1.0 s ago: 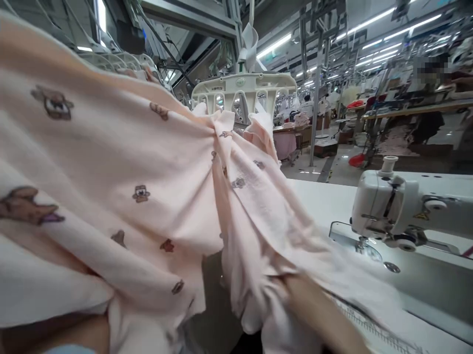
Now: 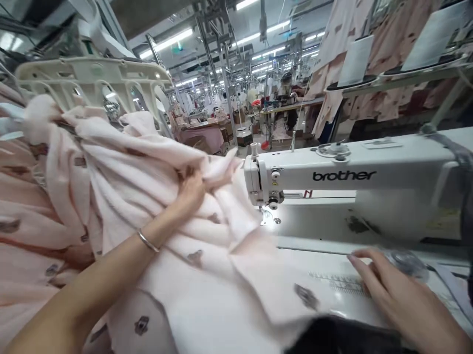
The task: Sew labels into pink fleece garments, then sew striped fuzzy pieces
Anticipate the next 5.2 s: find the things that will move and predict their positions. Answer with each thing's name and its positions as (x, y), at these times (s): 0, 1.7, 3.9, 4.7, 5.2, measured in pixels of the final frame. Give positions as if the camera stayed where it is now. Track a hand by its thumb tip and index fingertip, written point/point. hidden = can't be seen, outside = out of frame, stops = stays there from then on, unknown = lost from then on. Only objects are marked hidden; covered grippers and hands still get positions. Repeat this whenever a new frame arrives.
pink fleece garment with bear print: (188, 241) (183, 226) (183, 208) stops
small white label: hidden hidden (254, 240) (250, 228) (252, 232)
left hand: (198, 181)/(204, 182) (241, 209)/(246, 208) (248, 237)/(253, 244) (250, 224)/(248, 228) (249, 223)/(246, 229)
right hand: (355, 265)/(357, 270) (268, 238)/(263, 228) (254, 232)/(254, 245) (254, 220)/(258, 235) (266, 232)/(266, 240)

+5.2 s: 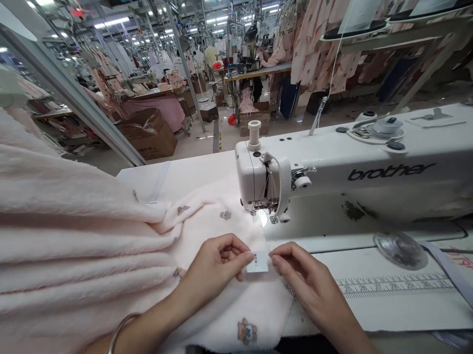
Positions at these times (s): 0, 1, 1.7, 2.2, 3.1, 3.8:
pink fleece garment with bear print: (140, 261) (163, 243) (166, 241) (160, 247) (157, 243) (157, 237)
small white label: (258, 262) (256, 236) (256, 235) (259, 236) (258, 236) (253, 225)
left hand: (255, 252)/(249, 258) (254, 230)/(251, 236) (254, 231)/(251, 237) (252, 265)/(259, 242) (250, 267)/(262, 243) (246, 260)/(255, 235)
right hand: (278, 258)/(276, 265) (269, 255)/(265, 240) (268, 257)/(264, 240) (269, 254)/(265, 239) (270, 255)/(263, 243) (287, 246)/(260, 230)

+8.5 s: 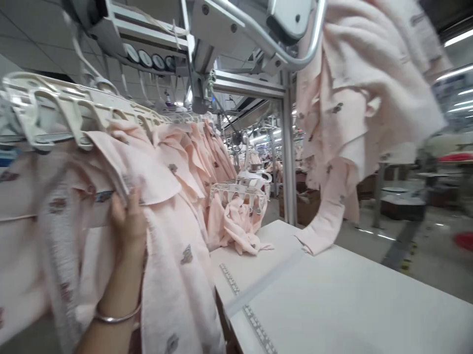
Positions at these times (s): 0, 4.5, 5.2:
pink fleece garment with bear print: (155, 246) outside (282, 269)
left hand: (139, 191)/(134, 185) (385, 231)/(373, 248) (394, 353)/outside

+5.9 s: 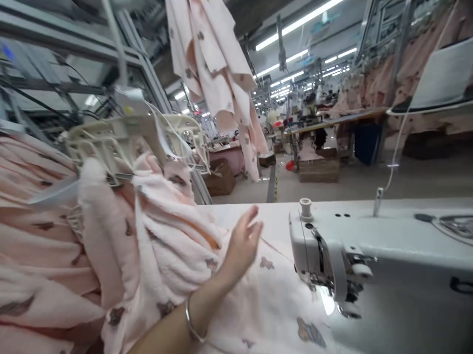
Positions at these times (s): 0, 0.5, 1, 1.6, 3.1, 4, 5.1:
pink fleece garment with bear print: (185, 265) (185, 265) (185, 265) (185, 265) (215, 276) (213, 276) (216, 269)
small white label: hidden (207, 173) (312, 337) (312, 347) (319, 320) (321, 321) (317, 311)
left hand: (259, 223)/(257, 207) (213, 171)/(213, 170) outside (316, 342)/(306, 343) (314, 312)/(312, 319) outside/(322, 333) outside/(321, 326)

